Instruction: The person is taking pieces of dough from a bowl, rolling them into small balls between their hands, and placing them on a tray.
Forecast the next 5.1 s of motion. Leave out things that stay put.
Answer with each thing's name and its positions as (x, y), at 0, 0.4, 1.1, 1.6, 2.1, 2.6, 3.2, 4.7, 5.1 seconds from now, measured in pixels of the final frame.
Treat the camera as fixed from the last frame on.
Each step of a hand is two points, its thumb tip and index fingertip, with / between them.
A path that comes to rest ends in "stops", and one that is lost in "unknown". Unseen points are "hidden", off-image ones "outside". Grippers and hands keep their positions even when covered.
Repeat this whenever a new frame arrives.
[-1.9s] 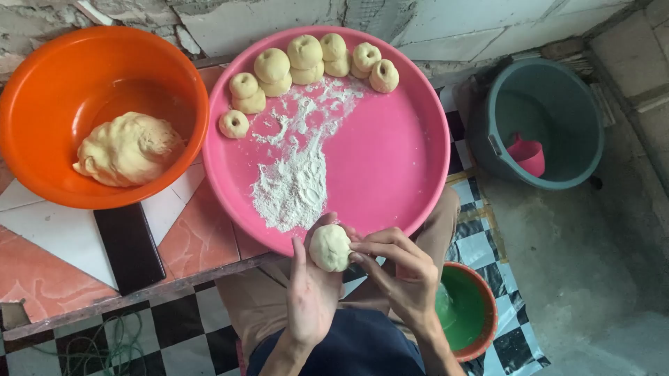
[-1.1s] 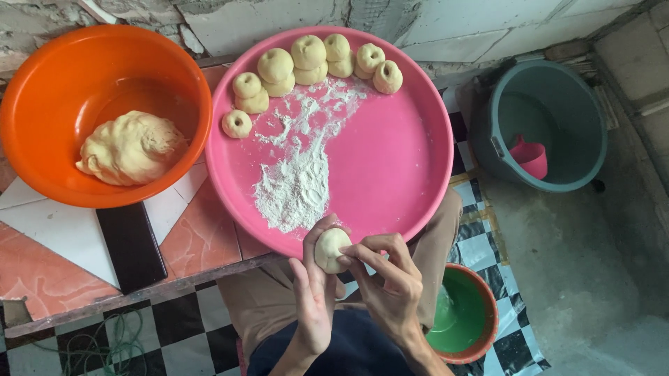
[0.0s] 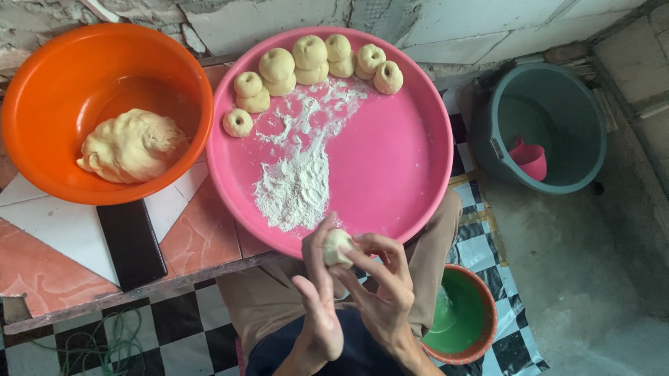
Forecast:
small pale dough ball: (338, 249) (330, 244) (321, 270) (318, 258) (324, 272) (342, 277) (323, 263) (325, 259) (327, 282)
left hand: (295, 280)/(332, 216) (288, 261)/(315, 212) (286, 249)/(325, 236) (281, 247)/(322, 217) (278, 235)/(329, 199) (308, 246)/(336, 202) (290, 231)/(324, 195) (293, 223)/(333, 197) (295, 254)/(341, 229)
right hand: (331, 274)/(345, 249) (328, 282)/(339, 251) (350, 285)/(349, 271) (345, 280)/(351, 247) (328, 300)/(334, 259) (407, 287)/(372, 204) (329, 299)/(338, 260) (361, 263)/(353, 218) (351, 285)/(347, 268)

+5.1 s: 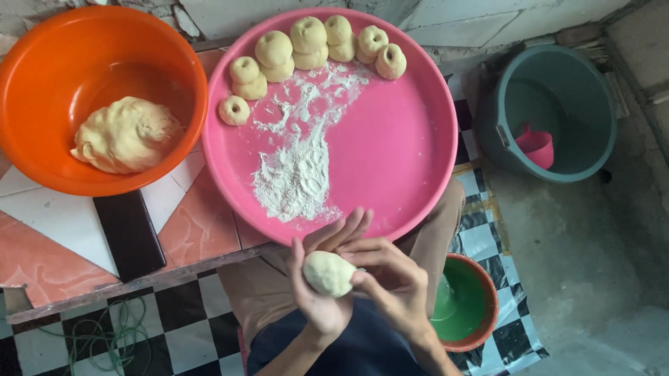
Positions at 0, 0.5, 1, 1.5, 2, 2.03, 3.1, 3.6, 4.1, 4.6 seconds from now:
small pale dough ball: (328, 274) (326, 281) (327, 289) (330, 289) (327, 258) (328, 261) (327, 261) (329, 267) (340, 264) (357, 261)
left hand: (295, 244)/(344, 220) (282, 266)/(328, 245) (283, 288)/(336, 261) (280, 279)/(343, 258) (286, 233)/(330, 208) (288, 234)/(334, 211) (283, 243)/(326, 210) (292, 242)/(335, 232) (291, 233)/(351, 230) (314, 240)/(360, 207)
right hand: (352, 276)/(349, 260) (343, 301)/(354, 277) (345, 305)/(351, 290) (346, 299)/(352, 282) (343, 292)/(355, 250) (343, 291)/(354, 254) (341, 296)/(357, 261) (351, 291)/(362, 260) (347, 291)/(351, 277) (353, 292)/(369, 253)

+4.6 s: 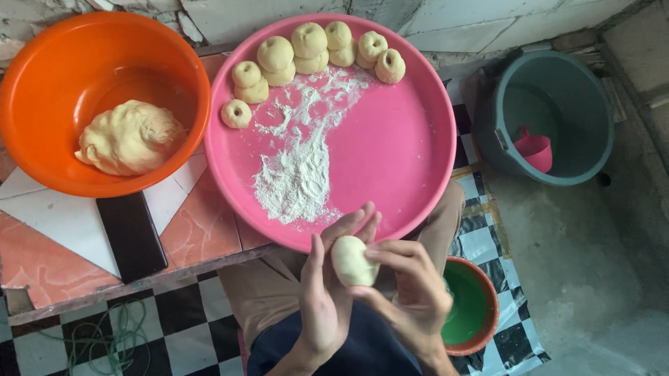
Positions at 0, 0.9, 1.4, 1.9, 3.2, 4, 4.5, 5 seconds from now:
small pale dough ball: (354, 261) (335, 275) (333, 277) (332, 275) (341, 277) (334, 264) (330, 257) (336, 254)
left hand: (312, 240)/(357, 208) (288, 248)/(354, 247) (295, 234)/(345, 235) (301, 228)/(343, 218) (290, 218)/(348, 179) (310, 294)/(309, 214) (285, 210)/(330, 173) (304, 211)/(339, 179)
right hand: (351, 292)/(367, 254) (343, 293)/(346, 286) (348, 292)/(350, 281) (337, 312)/(356, 259) (366, 262)/(359, 249) (341, 345)/(311, 234) (344, 302)/(340, 209) (382, 286)/(360, 223)

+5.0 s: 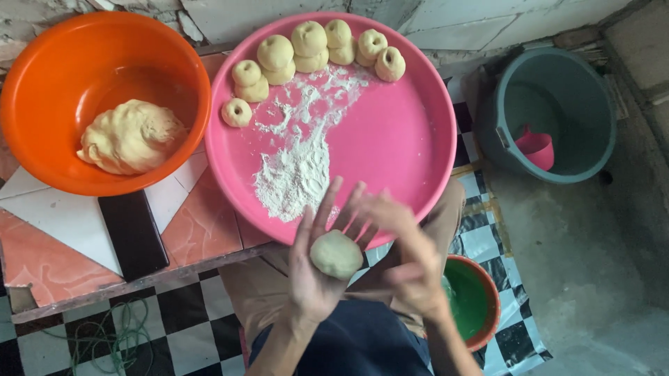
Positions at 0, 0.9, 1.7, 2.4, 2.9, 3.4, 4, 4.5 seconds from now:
small pale dough ball: (336, 255) (349, 271) (347, 280) (325, 242) (338, 257) (339, 258) (351, 255) (344, 256)
left hand: (304, 212)/(338, 180) (310, 218)/(345, 180) (310, 243)/(327, 195) (276, 212)/(303, 172) (314, 211)/(338, 176) (325, 219)/(341, 183) (328, 214)/(360, 185) (316, 215)/(357, 192)
right hand: (382, 285)/(359, 223) (350, 300)/(349, 250) (379, 246)/(379, 214) (340, 275)/(353, 200) (393, 288)/(394, 232) (382, 285)/(368, 193) (433, 310)/(404, 197) (388, 276)/(379, 192)

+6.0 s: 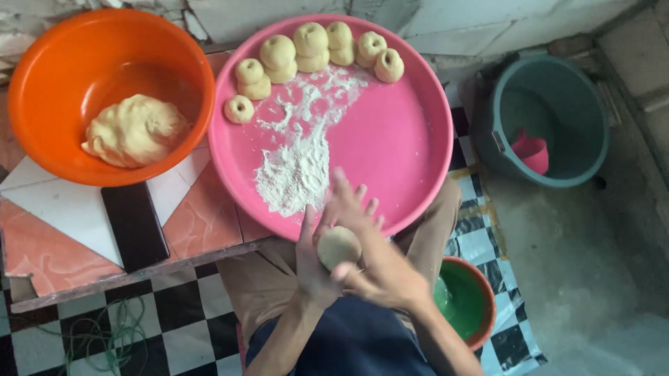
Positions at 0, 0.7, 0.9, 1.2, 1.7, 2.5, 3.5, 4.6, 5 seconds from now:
small pale dough ball: (339, 249) (347, 265) (353, 276) (347, 271) (348, 274) (348, 265) (345, 263) hidden hidden
left hand: (308, 211)/(343, 182) (316, 215)/(354, 191) (325, 219)/(366, 199) (331, 221)/(367, 205) (327, 213)/(379, 204) (308, 228)/(344, 193) (315, 217)/(358, 196) (302, 276)/(322, 198) (307, 212)/(340, 178)
right hand: (331, 273)/(323, 204) (455, 252)/(367, 197) (433, 245)/(347, 191) (369, 293)/(338, 204) (361, 313)/(340, 240) (427, 282)/(396, 206) (431, 276)/(384, 189) (330, 305)/(323, 212) (310, 291)/(306, 206)

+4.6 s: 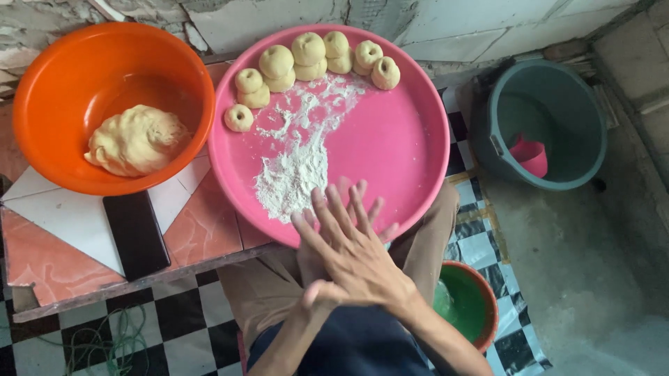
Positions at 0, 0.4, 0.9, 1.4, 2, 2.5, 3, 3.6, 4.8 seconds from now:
small pale dough ball: hidden hidden (350, 234) (338, 260) (329, 259) (328, 263) (328, 264) hidden (346, 274)
left hand: (295, 281)/(313, 203) (299, 217)/(332, 183) (276, 224)/(307, 182) (308, 216)/(347, 187) (280, 233)/(320, 188) (279, 242)/(314, 193) (279, 248)/(313, 197) (302, 224)/(348, 193) (320, 226)/(358, 210)
right hand: (321, 309)/(314, 217) (302, 296)/(298, 211) (353, 247)/(356, 210) (476, 255)/(406, 170) (342, 283)/(341, 264) (335, 275)/(337, 262) (330, 280)/(332, 265) (328, 306)/(297, 255) (375, 273)/(340, 236)

